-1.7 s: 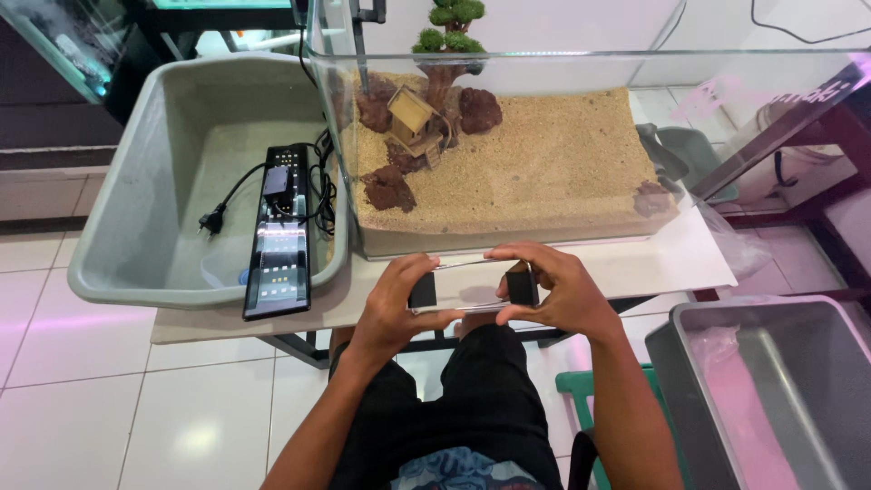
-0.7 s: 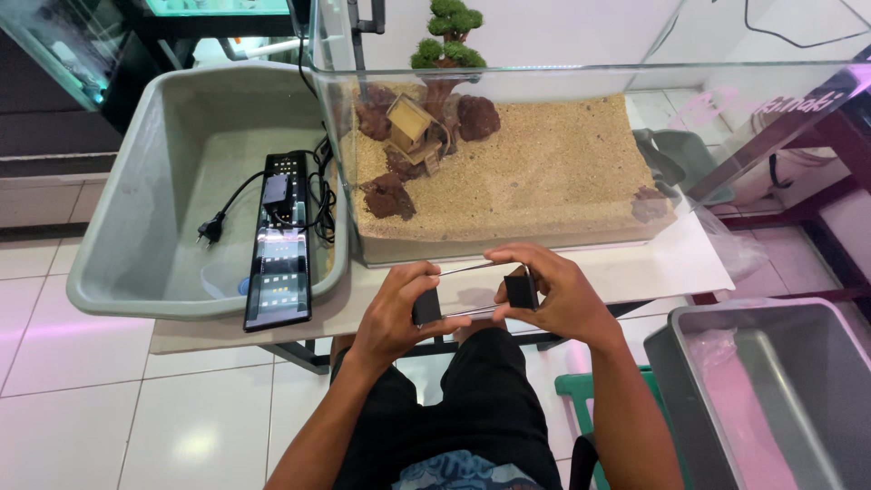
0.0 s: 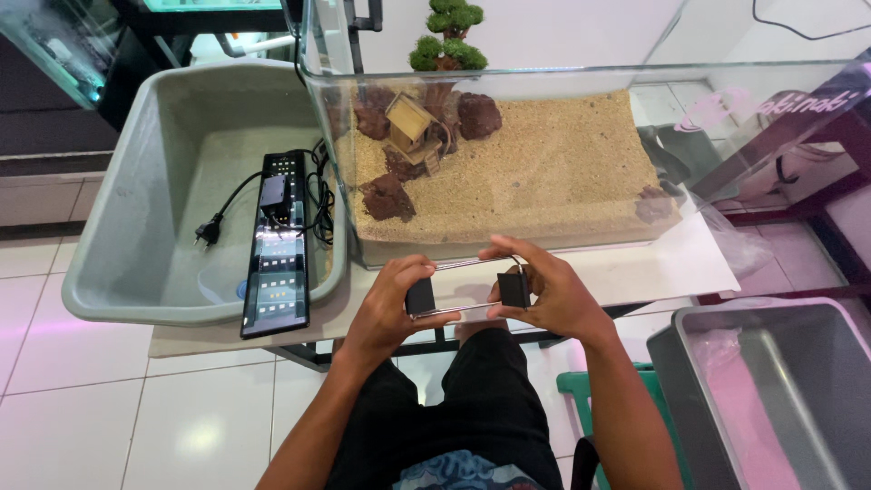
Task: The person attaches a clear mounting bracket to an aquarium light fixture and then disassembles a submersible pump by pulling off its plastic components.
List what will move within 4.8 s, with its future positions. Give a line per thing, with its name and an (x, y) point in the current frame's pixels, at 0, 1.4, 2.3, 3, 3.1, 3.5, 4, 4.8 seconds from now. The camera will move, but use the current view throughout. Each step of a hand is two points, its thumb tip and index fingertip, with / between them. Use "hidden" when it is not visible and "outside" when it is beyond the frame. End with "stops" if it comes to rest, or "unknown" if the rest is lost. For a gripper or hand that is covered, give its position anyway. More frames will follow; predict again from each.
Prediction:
metal wire mounting bracket with black ends: (467, 289) (443, 296) (439, 288) (433, 280) (429, 280) (428, 282) stops
left hand: (456, 310)/(431, 267) (434, 322)/(418, 281) (436, 317)/(392, 296) (423, 301)/(407, 278) (418, 301)/(401, 281) (417, 304)/(401, 284) (415, 304)/(398, 288) (416, 306)/(397, 292)
right hand: (491, 316)/(494, 239) (453, 319)/(456, 267) (456, 302)/(454, 256) (449, 293)/(445, 248) (449, 301)/(445, 247) (449, 297)/(443, 250) (449, 298)/(439, 252) (446, 300)/(434, 258)

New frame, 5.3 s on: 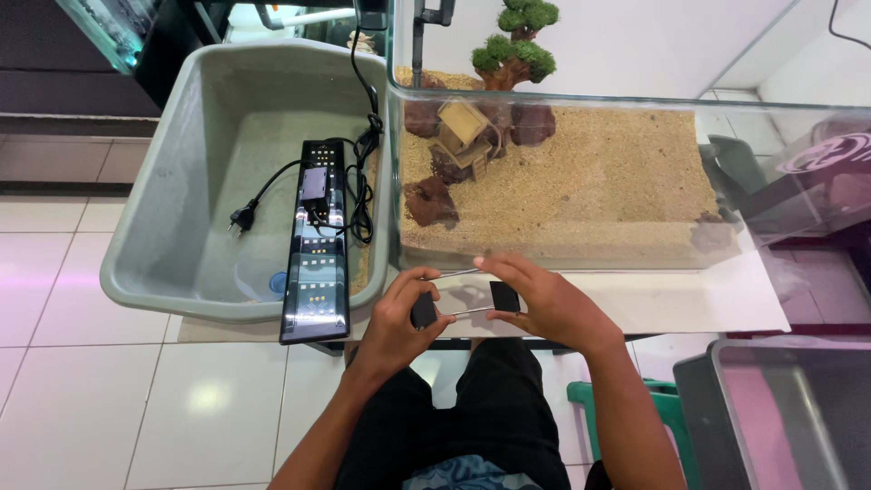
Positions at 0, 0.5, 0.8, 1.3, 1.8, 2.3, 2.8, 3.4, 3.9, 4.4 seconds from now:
metal wire mounting bracket with black ends: (464, 297) (474, 300) (477, 298) (476, 300) (570, 308) (734, 364) (870, 483) outside outside hidden
left hand: (452, 316)/(434, 301) (460, 324)/(433, 262) (477, 343)/(422, 252) (397, 310)/(427, 247) (496, 292)/(534, 242) (698, 320)/(715, 299) (859, 418)/(854, 402) outside outside outside
right hand: (484, 314)/(474, 259) (490, 320)/(490, 280) (482, 336)/(499, 292) (474, 339)/(498, 296) (565, 346)/(599, 310) (710, 396)/(759, 378) outside outside outside outside

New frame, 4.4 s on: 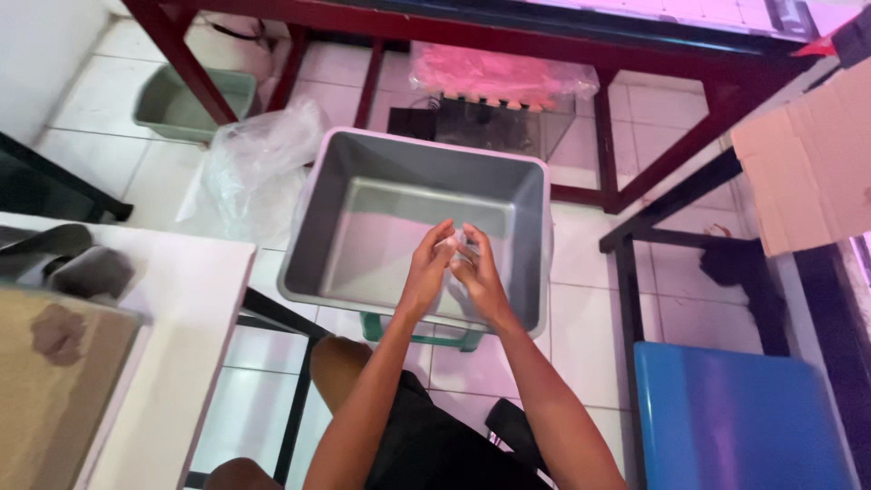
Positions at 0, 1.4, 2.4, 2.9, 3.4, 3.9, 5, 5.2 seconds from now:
left hand: (451, 241)/(452, 221) outside outside outside outside outside unknown
right hand: (454, 261)/(466, 227) outside outside outside outside outside unknown

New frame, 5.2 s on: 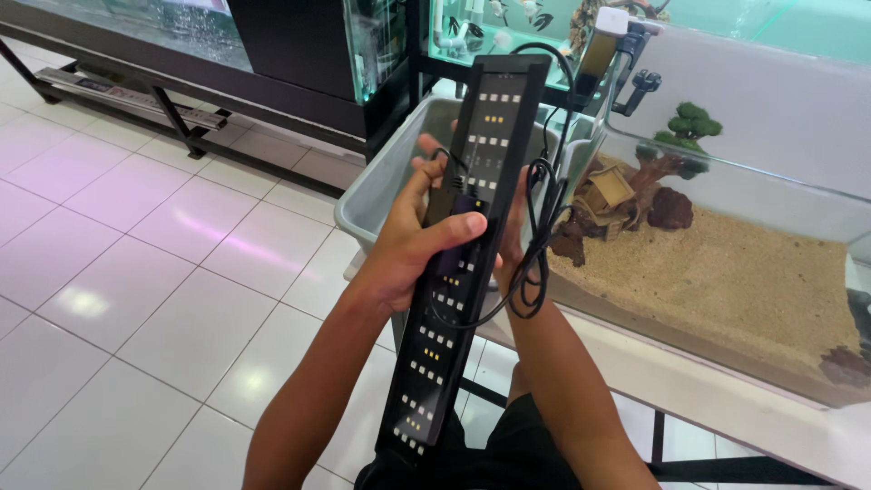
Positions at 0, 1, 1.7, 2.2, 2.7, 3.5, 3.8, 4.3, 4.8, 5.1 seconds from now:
black LED aquarium light with cord: (460, 259) (469, 267) (526, 280) (502, 305) (519, 297) (803, 415) outside outside outside outside
left hand: (492, 226)/(470, 169) (490, 228)/(431, 200) (523, 248)/(493, 212) (477, 270)/(488, 252) (507, 249)/(497, 251) (855, 355)/(813, 344) outside outside outside outside
right hand: (503, 158)/(445, 130) (457, 285)/(505, 208) (504, 330)/(543, 243) (535, 395)/(544, 281) (567, 427)/(594, 305) (709, 468)/(835, 436) outside outside outside outside

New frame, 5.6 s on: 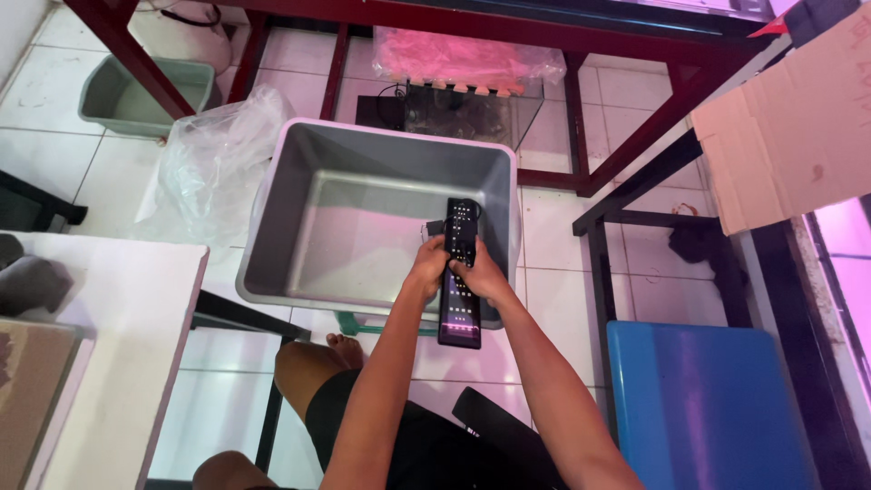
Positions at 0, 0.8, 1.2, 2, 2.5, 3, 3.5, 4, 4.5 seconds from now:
left hand: (452, 255)/(452, 235) (453, 221)/(445, 213) (419, 223)/(427, 201) outside/(39, 407) outside outside outside outside outside
right hand: (442, 256)/(469, 228) (454, 265)/(463, 228) (443, 258)/(446, 213) outside outside outside outside outside outside

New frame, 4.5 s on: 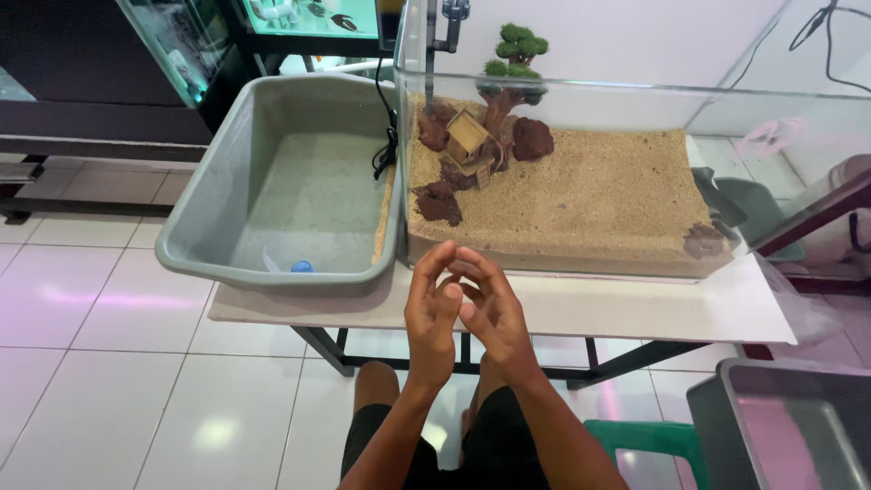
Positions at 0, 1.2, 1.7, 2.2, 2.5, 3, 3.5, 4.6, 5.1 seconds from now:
filter pump with white lid and plastic pipes: (422, 23) (422, 23) (422, 23) (422, 23) (422, 23) (415, 21) (416, 29) outside outside
left hand: (454, 287)/(449, 244) outside outside outside outside (424, 25)/outside (417, 28)/outside outside outside
right hand: (460, 306)/(461, 249) (385, 35)/outside outside (474, 21)/outside (452, 11)/outside (430, 54)/outside (432, 62)/(430, 2) outside outside

